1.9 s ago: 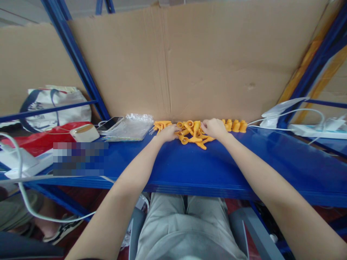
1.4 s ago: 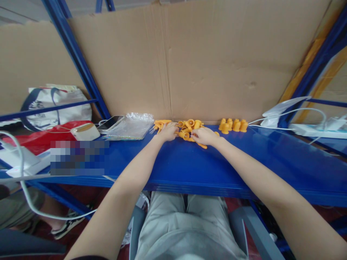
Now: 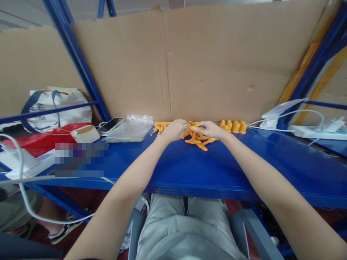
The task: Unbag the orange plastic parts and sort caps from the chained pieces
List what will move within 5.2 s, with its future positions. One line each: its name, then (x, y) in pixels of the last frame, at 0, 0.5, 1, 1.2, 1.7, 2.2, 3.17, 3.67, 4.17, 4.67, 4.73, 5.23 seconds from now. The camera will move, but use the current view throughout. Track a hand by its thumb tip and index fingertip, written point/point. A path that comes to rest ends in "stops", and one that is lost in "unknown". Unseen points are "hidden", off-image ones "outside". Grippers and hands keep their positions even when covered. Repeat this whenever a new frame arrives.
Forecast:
orange T-handle corkscrew: (188, 127) hidden hidden hidden hidden hidden hidden (176, 135) (173, 114) (166, 122) stops
orange plastic cap: (197, 129) (193, 128) hidden hidden hidden hidden hidden hidden (237, 121) (230, 132) stops
left hand: (185, 128)/(188, 129) (187, 129)/(187, 132) (187, 129)/(184, 134) (187, 128)/(182, 134) (187, 130)/(186, 133) (188, 129)/(182, 134) (187, 130)/(185, 133) (188, 131)/(185, 135) (176, 116)/(174, 116) (165, 122)/(167, 121) stops
right hand: (191, 129)/(192, 131) (192, 129)/(191, 129) (191, 128)/(191, 128) (191, 128)/(190, 127) (193, 130)/(192, 129) (193, 126)/(190, 127) (193, 129)/(191, 128) (198, 123)/(194, 125) (232, 121)/(235, 121) (226, 128)/(231, 131) (226, 130)/(230, 132) unknown

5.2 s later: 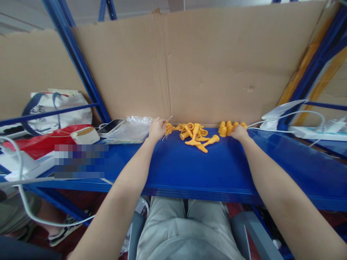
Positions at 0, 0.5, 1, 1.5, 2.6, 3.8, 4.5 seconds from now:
orange T-handle corkscrew: (165, 123) (165, 123) (164, 124) (161, 125) (160, 130) stops
left hand: (164, 124)/(167, 123) (163, 124)/(166, 123) (162, 123)/(164, 123) (160, 125)/(162, 124) (176, 136)/(177, 132) (179, 134)/(184, 136) (191, 131)/(191, 131)

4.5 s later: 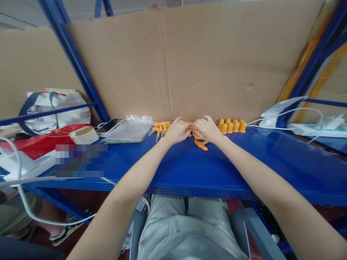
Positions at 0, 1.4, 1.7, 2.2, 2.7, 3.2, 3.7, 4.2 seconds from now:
orange T-handle corkscrew: hidden (188, 129) (188, 129) (188, 129) (184, 133) (181, 131) (180, 132) (176, 131)
orange plastic cap: hidden hidden hidden (193, 127) (193, 126) (194, 126) (192, 127) (208, 122)
left hand: (190, 130)/(190, 129) (189, 130)/(188, 133) (188, 131)/(187, 134) (189, 130)/(186, 134) (190, 129)/(189, 133) (190, 126)/(190, 129) (187, 128)/(187, 130) (183, 126)/(183, 129)
right hand: (193, 128)/(192, 127) (193, 130)/(191, 128) (192, 131)/(190, 130) (194, 129)/(192, 127) (195, 126)/(191, 127) (196, 124)/(190, 123) (192, 130)/(189, 126) (207, 122)/(206, 121)

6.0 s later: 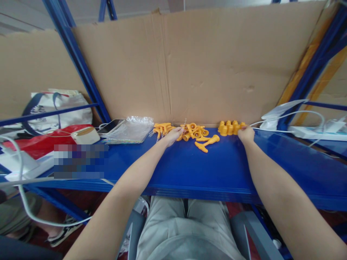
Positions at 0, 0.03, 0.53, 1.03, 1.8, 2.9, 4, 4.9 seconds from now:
orange T-handle corkscrew: (183, 130) (183, 130) (175, 127) (175, 129) (171, 127) (167, 128) hidden hidden
orange T-handle corkscrew: hidden hidden hidden hidden hidden hidden (200, 112) (193, 124)
left hand: (186, 129)/(186, 131) (186, 130)/(186, 132) (176, 125)/(177, 123) (175, 131)/(181, 132) (177, 136)/(176, 132) (178, 131)/(180, 131) (191, 132)/(190, 135) (185, 128)/(190, 117)

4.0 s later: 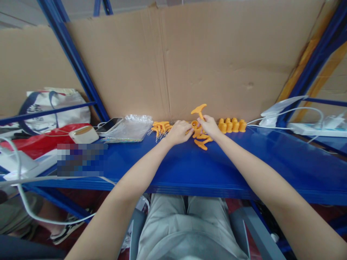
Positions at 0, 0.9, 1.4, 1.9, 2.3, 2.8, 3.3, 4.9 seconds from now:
orange T-handle corkscrew: (199, 110) (192, 121) (188, 125) (188, 125) (182, 116) (187, 128) (189, 127) (173, 119)
orange plastic cap: (203, 119) (200, 125) (194, 127) (193, 127) (194, 126) (193, 126) (193, 126) (227, 130)
left hand: (191, 130)/(190, 133) (185, 125)/(189, 115) (189, 130)/(188, 131) (187, 128)/(189, 127) (189, 125)/(193, 123) (187, 131)/(189, 128) (191, 128)/(187, 131) (178, 118)/(175, 120)
right hand: (197, 119)/(198, 121) (199, 124)/(196, 123) (194, 129)/(193, 127) (194, 129)/(192, 127) (191, 127)/(191, 124) (193, 129)/(191, 128) (194, 125)/(191, 125) (225, 126)/(228, 122)

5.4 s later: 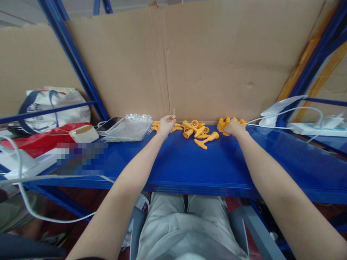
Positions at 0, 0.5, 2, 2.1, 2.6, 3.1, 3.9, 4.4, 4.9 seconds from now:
orange T-handle corkscrew: (173, 119) (170, 125) (168, 127) (168, 127) hidden hidden hidden hidden hidden
left hand: (177, 119)/(176, 118) (177, 132)/(177, 129) (187, 136)/(189, 136) (187, 137)/(188, 133) (184, 132)/(185, 123) (182, 128)/(189, 118) (186, 129)/(194, 121) (184, 126)/(187, 128) (187, 132)/(190, 129)
right hand: (224, 128)/(227, 122) (221, 129)/(226, 121) (195, 132)/(197, 129) (195, 132)/(198, 129) (196, 132)/(199, 131) (193, 129)/(190, 120) (191, 128)/(187, 119) (193, 129)/(191, 127) (195, 132)/(191, 129)

